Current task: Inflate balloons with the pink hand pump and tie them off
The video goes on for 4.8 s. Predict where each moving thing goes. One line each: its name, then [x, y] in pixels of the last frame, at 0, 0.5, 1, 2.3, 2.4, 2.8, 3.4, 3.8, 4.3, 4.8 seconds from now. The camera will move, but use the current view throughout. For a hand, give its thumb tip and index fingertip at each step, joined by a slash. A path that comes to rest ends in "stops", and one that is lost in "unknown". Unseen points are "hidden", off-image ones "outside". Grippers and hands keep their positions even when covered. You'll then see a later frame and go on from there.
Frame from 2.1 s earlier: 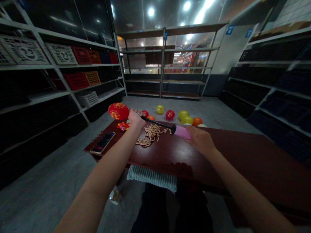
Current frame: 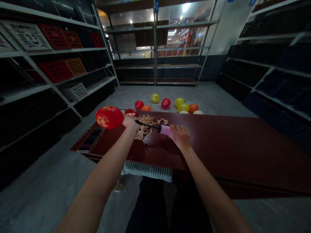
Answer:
red balloon with gold print: [123, 112] [125, 113] [118, 118] [116, 111] [113, 111] [115, 109] [132, 109] [94, 105] [122, 102] [111, 107]

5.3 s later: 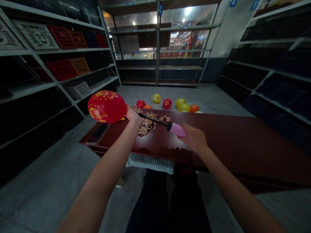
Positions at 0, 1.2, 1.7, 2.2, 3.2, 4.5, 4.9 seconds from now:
red balloon with gold print: [107, 107] [129, 105] [137, 99] [112, 97] hidden [112, 110] [107, 114]
pink hand pump: [177, 130] [187, 152] [174, 132] [174, 132] [176, 122] [168, 126] [173, 128]
left hand: [129, 104]/[132, 110] [147, 104]/[141, 109] [157, 102]/[151, 108] [134, 101]/[132, 105] unknown
right hand: [180, 135]/[181, 129] [186, 139]/[173, 149] [173, 121]/[160, 124] [173, 138]/[171, 126] [181, 127]/[179, 117] [172, 130]/[170, 120] [175, 131]/[174, 124]

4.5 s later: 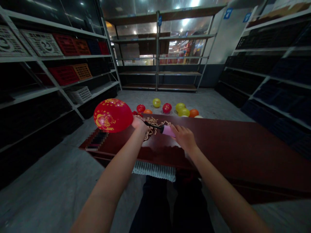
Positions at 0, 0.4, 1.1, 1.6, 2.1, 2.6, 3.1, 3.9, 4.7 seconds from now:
red balloon with gold print: [113, 115] [108, 119] [133, 115] [103, 110] [137, 108] [119, 113] [115, 93] [126, 105] [138, 88]
pink hand pump: [169, 131] [174, 133] [173, 131] [171, 133] [175, 131] [171, 132] [176, 130] [173, 131] [178, 128]
left hand: [137, 114]/[137, 118] [132, 116]/[133, 119] [150, 113]/[154, 121] [129, 110]/[131, 115] [154, 108]/[159, 117] [140, 113]/[142, 119] [140, 95]/[144, 106] [147, 108]/[150, 115] [159, 100]/[162, 107]
right hand: [173, 135]/[171, 125] [176, 136]/[175, 129] [176, 134]/[176, 127] [174, 135]/[174, 128] [177, 134]/[179, 127] [174, 135]/[173, 128] [177, 133]/[178, 127] [176, 134]/[176, 127] [179, 132]/[181, 125]

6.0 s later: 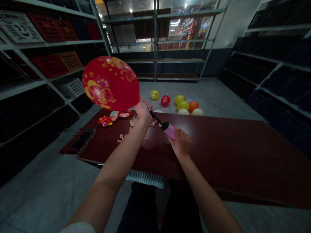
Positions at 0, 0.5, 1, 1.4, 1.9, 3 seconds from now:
red balloon with gold print: [111, 83] [120, 110] [94, 107] [110, 111] [114, 107] [104, 100]
pink hand pump: [170, 131] [165, 135] [155, 167] [158, 160] [159, 163] [155, 152]
left hand: [140, 94]/[144, 104] [143, 114]/[143, 119] [122, 110]/[115, 113] [137, 112]/[130, 119] [140, 109]/[133, 117] [138, 104]/[133, 114]
right hand: [172, 135]/[173, 128] [167, 138]/[164, 133] [152, 165]/[152, 164] [155, 145]/[140, 153] [158, 150]/[143, 156] [151, 143]/[145, 145]

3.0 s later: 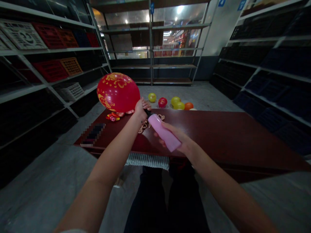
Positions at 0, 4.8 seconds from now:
pink hand pump: [162, 130] [169, 123]
right hand: [159, 122]/[153, 127] [172, 126]/[171, 119]

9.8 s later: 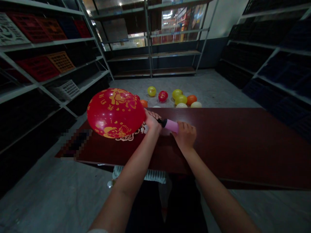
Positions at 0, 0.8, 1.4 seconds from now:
red balloon with gold print: [117, 113] [124, 101] [133, 101]
pink hand pump: [172, 126] [175, 141] [161, 139]
left hand: [144, 108]/[150, 116] [146, 104]/[144, 111] [155, 107]/[150, 113]
right hand: [175, 129]/[176, 123] [172, 148]/[174, 145] [161, 131]/[151, 136]

